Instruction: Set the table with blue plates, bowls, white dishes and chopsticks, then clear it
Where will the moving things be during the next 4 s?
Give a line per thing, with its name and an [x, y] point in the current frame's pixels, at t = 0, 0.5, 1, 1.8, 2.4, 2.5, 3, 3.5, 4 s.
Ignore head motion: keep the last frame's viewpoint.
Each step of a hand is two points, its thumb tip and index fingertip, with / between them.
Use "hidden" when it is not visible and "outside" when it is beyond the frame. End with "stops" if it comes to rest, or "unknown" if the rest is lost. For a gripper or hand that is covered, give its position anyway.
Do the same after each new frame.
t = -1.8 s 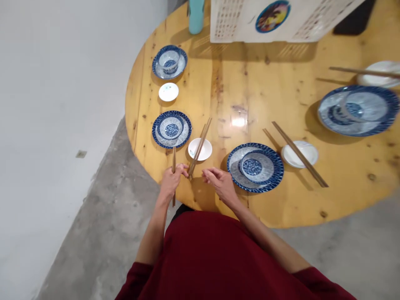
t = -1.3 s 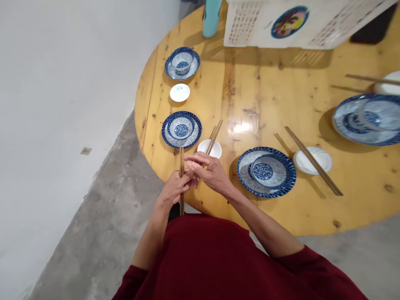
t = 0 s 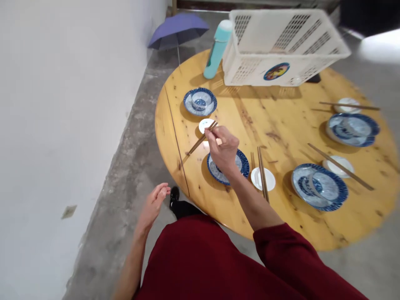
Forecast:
pair of brown wooden chopsticks: [202, 139] [202, 122] [198, 124] [211, 118] stops
left hand: [166, 187]/[169, 186] [181, 149]/[183, 147] [182, 137]/[181, 147] [195, 125]/[192, 130] stops
right hand: [207, 131]/[206, 139] [207, 114]/[204, 122] [208, 110]/[208, 118] [223, 111]/[224, 114] stops

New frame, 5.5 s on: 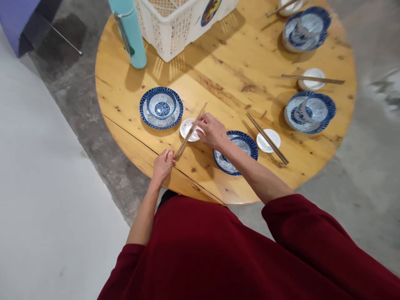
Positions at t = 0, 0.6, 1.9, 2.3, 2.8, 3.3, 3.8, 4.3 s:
left hand: [172, 152]/[176, 155] [180, 151]/[182, 153] [186, 148]/[186, 153] [184, 148]/[185, 152] [185, 148]/[187, 150] [182, 147]/[184, 153] [165, 174]/[167, 174] [179, 180]/[181, 178]
right hand: [198, 130]/[192, 124] [191, 131]/[187, 131] [191, 131]/[186, 130] [192, 130]/[188, 130] [192, 130]/[187, 130] [192, 129]/[186, 128] [212, 169]/[204, 162] [224, 204]/[218, 198]

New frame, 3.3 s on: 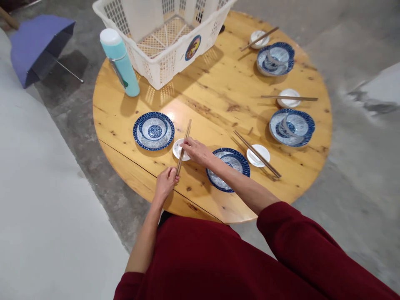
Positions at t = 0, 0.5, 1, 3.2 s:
left hand: [176, 169]/[178, 173] [160, 197]/[163, 196] [175, 203]/[177, 200] outside
right hand: [186, 150]/[180, 149] [206, 190]/[199, 183] [223, 226]/[216, 219] unknown

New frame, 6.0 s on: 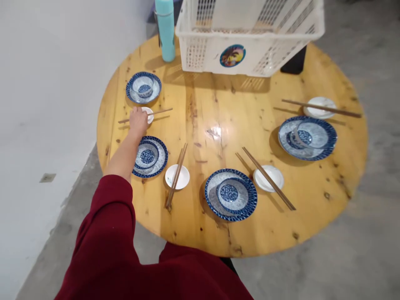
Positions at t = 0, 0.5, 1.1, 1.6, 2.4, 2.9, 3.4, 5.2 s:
pair of brown wooden chopsticks: [146, 115] [174, 161] [182, 168] [229, 209] [257, 203] [295, 221] outside outside
pair of brown wooden chopsticks: [176, 175] [176, 175] [182, 166] [221, 198] [264, 195] hidden hidden hidden
pair of brown wooden chopsticks: [269, 178] [269, 178] [269, 178] [274, 176] [270, 192] [287, 214] hidden hidden
pair of brown wooden chopsticks: [321, 108] [321, 108] [321, 108] [321, 108] [321, 108] [321, 108] [321, 108] [332, 99]
left hand: [148, 119]/[146, 116] [171, 165]/[169, 166] [181, 172]/[178, 173] [231, 204]/[222, 205] [282, 220]/[266, 210] [320, 253]/[285, 242] outside outside

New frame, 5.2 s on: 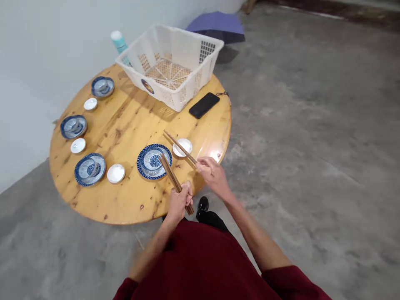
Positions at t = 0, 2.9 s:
pair of brown wooden chopsticks: [176, 183] [203, 98]
left hand: [190, 182]/[190, 196] [219, 117]/[216, 126]
right hand: [196, 167]/[193, 164] [190, 96]/[193, 104]

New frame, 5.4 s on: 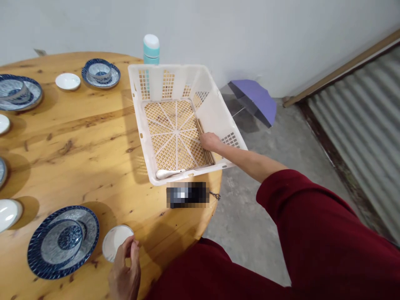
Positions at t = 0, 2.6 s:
pair of brown wooden chopsticks: [205, 142] [192, 171]
left hand: [135, 244]/[133, 238] outside
right hand: [203, 143]/[202, 140] [196, 293]/[194, 278]

